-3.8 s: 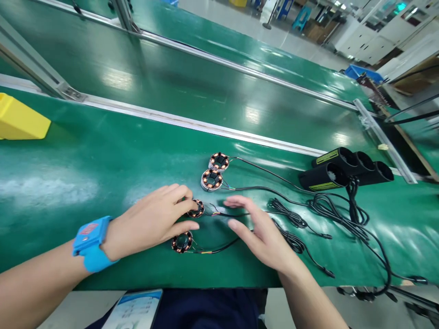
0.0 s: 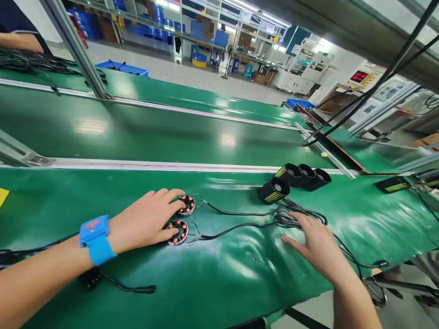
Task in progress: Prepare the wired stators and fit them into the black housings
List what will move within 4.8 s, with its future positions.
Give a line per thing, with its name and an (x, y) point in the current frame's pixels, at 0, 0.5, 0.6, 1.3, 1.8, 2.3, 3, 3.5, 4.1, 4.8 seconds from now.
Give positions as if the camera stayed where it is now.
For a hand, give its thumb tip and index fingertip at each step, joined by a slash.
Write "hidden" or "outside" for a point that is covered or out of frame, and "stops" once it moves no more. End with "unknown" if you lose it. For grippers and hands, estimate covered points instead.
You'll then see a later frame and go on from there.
copper-wound stator with black cable: (186, 206) (187, 200) (188, 198) (235, 208) (250, 211) (270, 201) (271, 181) (271, 185) stops
copper-wound stator with black cable: (177, 232) (176, 219) (178, 216) (229, 229) (244, 230) stops
black cylindrical housing with yellow label: (274, 191) (274, 191) (274, 191) (274, 191) (275, 188) (260, 180) (260, 186) (264, 190) (265, 190) (268, 190)
black cylindrical housing with yellow label: (288, 175) (288, 175) (288, 175) (288, 175) (288, 175) (288, 175) (288, 175) (288, 175) (287, 171) (222, 190)
left hand: (177, 224)/(183, 210) (179, 208)/(180, 207) (181, 207)/(181, 207) (230, 220)/(229, 222) (277, 200)/(282, 170) (265, 191)/(262, 172) (266, 197)/(262, 178) (268, 201)/(266, 181) (260, 198)/(260, 179) (232, 203)/(223, 179)
right hand: (284, 233)/(287, 214) (319, 254)/(314, 247) (319, 246)/(316, 240) (361, 239)/(363, 235) (276, 221)/(268, 215) (268, 210)/(262, 205) (264, 187)/(270, 172) (268, 191)/(270, 181) (293, 175)/(289, 170) (239, 247)/(240, 215)

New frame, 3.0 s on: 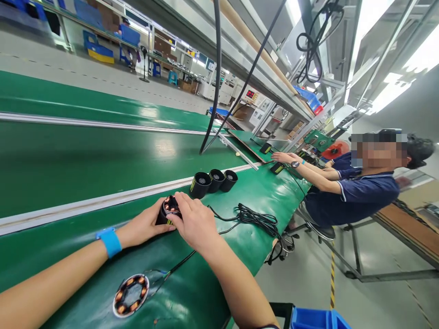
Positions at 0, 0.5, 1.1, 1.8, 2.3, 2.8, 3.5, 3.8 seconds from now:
copper-wound stator with black cable: (131, 295) (131, 295) (131, 295) (133, 297) (141, 262) (131, 256) (138, 255) (137, 262)
black cylindrical housing with yellow label: (200, 185) (200, 185) (200, 183) (88, 249) (131, 270) (134, 273) (139, 269) (132, 269)
left hand: (176, 223)/(175, 199) (177, 228)/(178, 202) (167, 229)/(171, 201) (106, 265)/(98, 226) (145, 286)/(148, 239) (148, 290)/(153, 242) (151, 288)/(154, 241) (144, 290)/(153, 240)
right hand: (167, 215)/(175, 193) (174, 218)/(178, 202) (206, 186)/(203, 181) (127, 328)/(131, 272) (124, 290)/(137, 243) (120, 293)/(135, 235) (126, 291)/(142, 231) (126, 290)/(139, 244)

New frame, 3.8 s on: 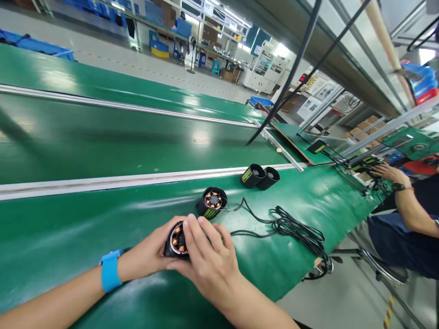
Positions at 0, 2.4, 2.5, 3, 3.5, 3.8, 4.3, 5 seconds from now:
copper-wound stator with black cable: (181, 239) (320, 173) stops
black cylindrical housing with yellow label: (176, 241) (316, 176) stops
left hand: (185, 264)/(193, 221) (271, 244)/(272, 222) (270, 243)/(272, 221) (253, 295)/(265, 259) outside outside/(282, 320) outside/(285, 321) outside/(284, 322)

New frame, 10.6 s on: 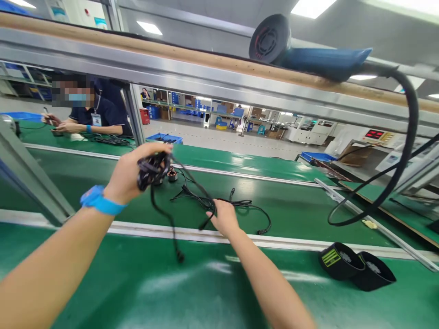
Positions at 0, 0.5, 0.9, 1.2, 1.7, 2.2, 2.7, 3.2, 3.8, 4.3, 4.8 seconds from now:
bunch of coiled black stator cables: (154, 168) (147, 210) (209, 231) (216, 239) (228, 195) (251, 182) (429, 299) outside outside outside outside
pair of wired copper-wound stators: (134, 172) (134, 172) (134, 172) (134, 172) (134, 172) (134, 172) (211, 214) (220, 248) (230, 286) (230, 286) (248, 310)
pair of wired copper-wound stators: (172, 175) (172, 175) (172, 175) (172, 175) (172, 175) (172, 175) (172, 175) (172, 175) (245, 204) (263, 253) (289, 310)
left hand: (166, 162)/(171, 150) (167, 197)/(172, 184) (196, 221)/(210, 214) (203, 240)/(219, 223) (196, 162)/(218, 175) (220, 150)/(232, 156) (214, 210)/(212, 203) (216, 244)/(214, 241) (240, 212)/(240, 202) (236, 255)/(225, 248) (241, 305)/(233, 283)
right hand: (209, 215)/(211, 202) (239, 196)/(238, 188) (222, 204)/(221, 217) (205, 213)/(203, 223) (213, 188)/(219, 183) (231, 178)/(238, 170) (375, 301)/(347, 250) outside/(371, 284) outside/(384, 289) unknown

